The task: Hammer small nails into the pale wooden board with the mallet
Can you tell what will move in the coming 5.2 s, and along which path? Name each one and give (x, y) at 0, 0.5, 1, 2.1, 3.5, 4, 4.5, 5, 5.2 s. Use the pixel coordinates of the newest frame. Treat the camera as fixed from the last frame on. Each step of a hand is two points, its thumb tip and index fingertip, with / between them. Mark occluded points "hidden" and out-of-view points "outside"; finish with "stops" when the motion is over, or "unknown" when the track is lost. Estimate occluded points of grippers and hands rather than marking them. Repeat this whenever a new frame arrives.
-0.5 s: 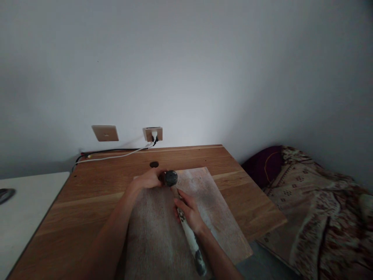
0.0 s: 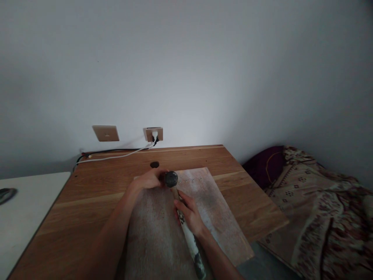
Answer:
black mallet with white handle: (183, 220) (182, 220) (200, 210) (193, 214) (187, 214) (190, 212) (187, 214) (184, 217) (182, 218)
small nail: hidden hidden hidden (176, 211) (176, 211) (173, 201) (151, 188) stops
left hand: (165, 188)/(172, 180) (164, 186)/(171, 181) (179, 204)/(181, 201) (158, 186)/(161, 186) (164, 193)/(162, 190) (170, 201)/(172, 201) (149, 189)/(152, 189) (149, 189)/(153, 188) (149, 190)/(155, 185)
right hand: (173, 200)/(169, 199) (173, 199)/(169, 199) (200, 187)/(195, 179) (189, 191)/(185, 183) (180, 193)/(175, 187) (186, 189)/(181, 188) (182, 192)/(176, 183) (177, 195)/(172, 189) (174, 198)/(169, 193)

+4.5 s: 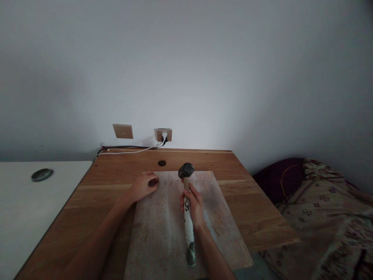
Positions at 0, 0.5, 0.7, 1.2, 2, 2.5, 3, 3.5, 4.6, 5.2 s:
black mallet with white handle: (188, 211) (184, 213) (183, 214) (169, 216) (171, 218) (200, 229) (189, 213) stops
pale wooden board: (183, 224) (183, 224) (183, 224) (183, 224) (183, 224) (183, 224) (185, 221) (228, 213) (187, 216) (183, 215)
left hand: (155, 184)/(158, 185) (156, 184)/(159, 183) (155, 185)/(161, 181) (157, 184)/(161, 175) (155, 185)/(161, 176) (161, 185)/(162, 177) (146, 207)/(145, 200) (201, 221)/(198, 206) (152, 211)/(156, 205) (158, 181)/(164, 179)
right hand: (184, 189)/(180, 181) (180, 192)/(176, 186) (177, 194)/(173, 189) (162, 196)/(159, 196) (162, 198)/(160, 197) (202, 208)/(199, 209) (211, 233)/(208, 219) (254, 224)/(252, 213) (240, 216)/(237, 209) (204, 172)/(203, 174)

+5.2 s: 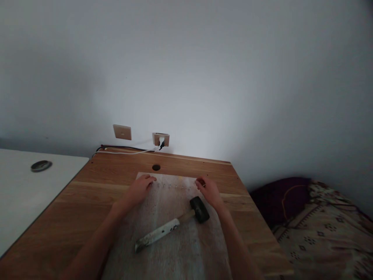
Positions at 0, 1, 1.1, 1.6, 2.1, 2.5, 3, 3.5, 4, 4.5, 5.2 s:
left hand: (149, 185)/(156, 183) (158, 185)/(158, 186) (159, 184)/(158, 186) (163, 178)/(161, 183) (165, 186)/(165, 186) (166, 184)/(162, 189) (162, 172)/(162, 178) (171, 184)/(170, 186) (170, 181)/(172, 181) (174, 182)/(176, 181) (147, 202)/(151, 202)
right hand: (197, 182)/(196, 184) (189, 186)/(192, 189) (190, 186)/(191, 189) (192, 175)/(193, 183) (186, 178)/(187, 183) (182, 177)/(185, 182) (183, 176)/(183, 181) (197, 183)/(198, 190) (167, 180)/(162, 178) (186, 186)/(181, 182) (172, 189)/(174, 194)

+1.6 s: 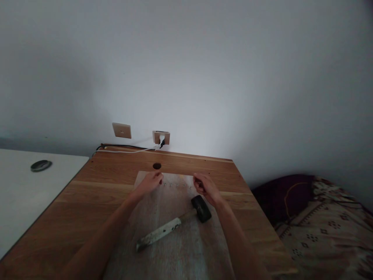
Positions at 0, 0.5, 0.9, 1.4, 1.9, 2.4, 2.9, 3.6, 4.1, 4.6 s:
bunch of small nails: hidden hidden hidden hidden hidden hidden (172, 186) (175, 195) (178, 202) (178, 202)
left hand: (163, 177)/(161, 182) (166, 184)/(166, 185) (167, 183)/(163, 188) (162, 170)/(163, 177) (171, 182)/(171, 185) (171, 180)/(172, 180) (174, 181)/(177, 179) (148, 202)/(151, 202) (126, 226)/(126, 216) (123, 228)/(123, 216)
right hand: (193, 174)/(194, 182) (187, 177)/(188, 181) (183, 175)/(186, 181) (183, 175)/(184, 180) (198, 182)/(199, 189) (168, 179)/(162, 177) (187, 185)/(181, 181) (173, 187)/(175, 193) (197, 198)/(194, 192) (211, 224)/(215, 214)

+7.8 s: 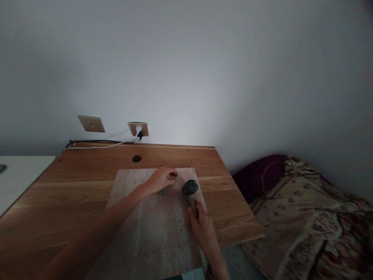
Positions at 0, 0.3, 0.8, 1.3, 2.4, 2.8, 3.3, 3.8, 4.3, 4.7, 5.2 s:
black mallet with white handle: (198, 222) (201, 223) (202, 221) (201, 213) (197, 215) (197, 220) (196, 220) (194, 216) (188, 211) (190, 217) (190, 219)
small nail: (175, 177) (184, 178) (183, 178) (184, 176) hidden hidden hidden hidden hidden hidden hidden
small nail: hidden hidden hidden hidden hidden (166, 187) (176, 178) (177, 177) (174, 177) hidden hidden
left hand: (173, 179)/(176, 179) (181, 179)/(186, 179) (181, 180)/(184, 179) (183, 181)/(186, 175) (159, 193)/(163, 191) (159, 192)/(163, 195) (175, 179)/(178, 179) (174, 180)/(178, 178) (169, 180)/(175, 172) (159, 190)/(165, 188) (163, 190)/(172, 193)
right hand: (191, 208)/(190, 202) (196, 205)/(193, 205) (197, 202)/(195, 207) (193, 189)/(192, 189) (190, 197)/(188, 196) (191, 205)/(191, 200) (192, 205)/(191, 200) (188, 200)/(187, 194) (181, 192)/(180, 190) (184, 202)/(182, 200) (184, 202)/(181, 202)

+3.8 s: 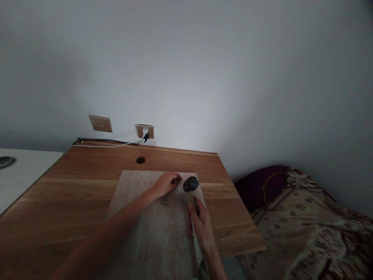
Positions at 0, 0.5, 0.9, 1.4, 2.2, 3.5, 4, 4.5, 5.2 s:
black mallet with white handle: (195, 222) (190, 218) (191, 223) (191, 225) (191, 227) (181, 219) (186, 228) stops
left hand: (176, 184)/(180, 183) (172, 184)/(178, 177) (162, 193)/(167, 192) (166, 194)/(174, 198) (171, 186)/(177, 186) (165, 184)/(169, 179) (166, 200)/(172, 203) (160, 184)/(165, 186) (164, 183)/(166, 184)
right hand: (191, 205)/(189, 200) (184, 197)/(182, 195) (187, 207)/(184, 205) (187, 208)/(183, 207) (187, 206)/(185, 212) (175, 197)/(174, 196) (181, 211)/(179, 211) stops

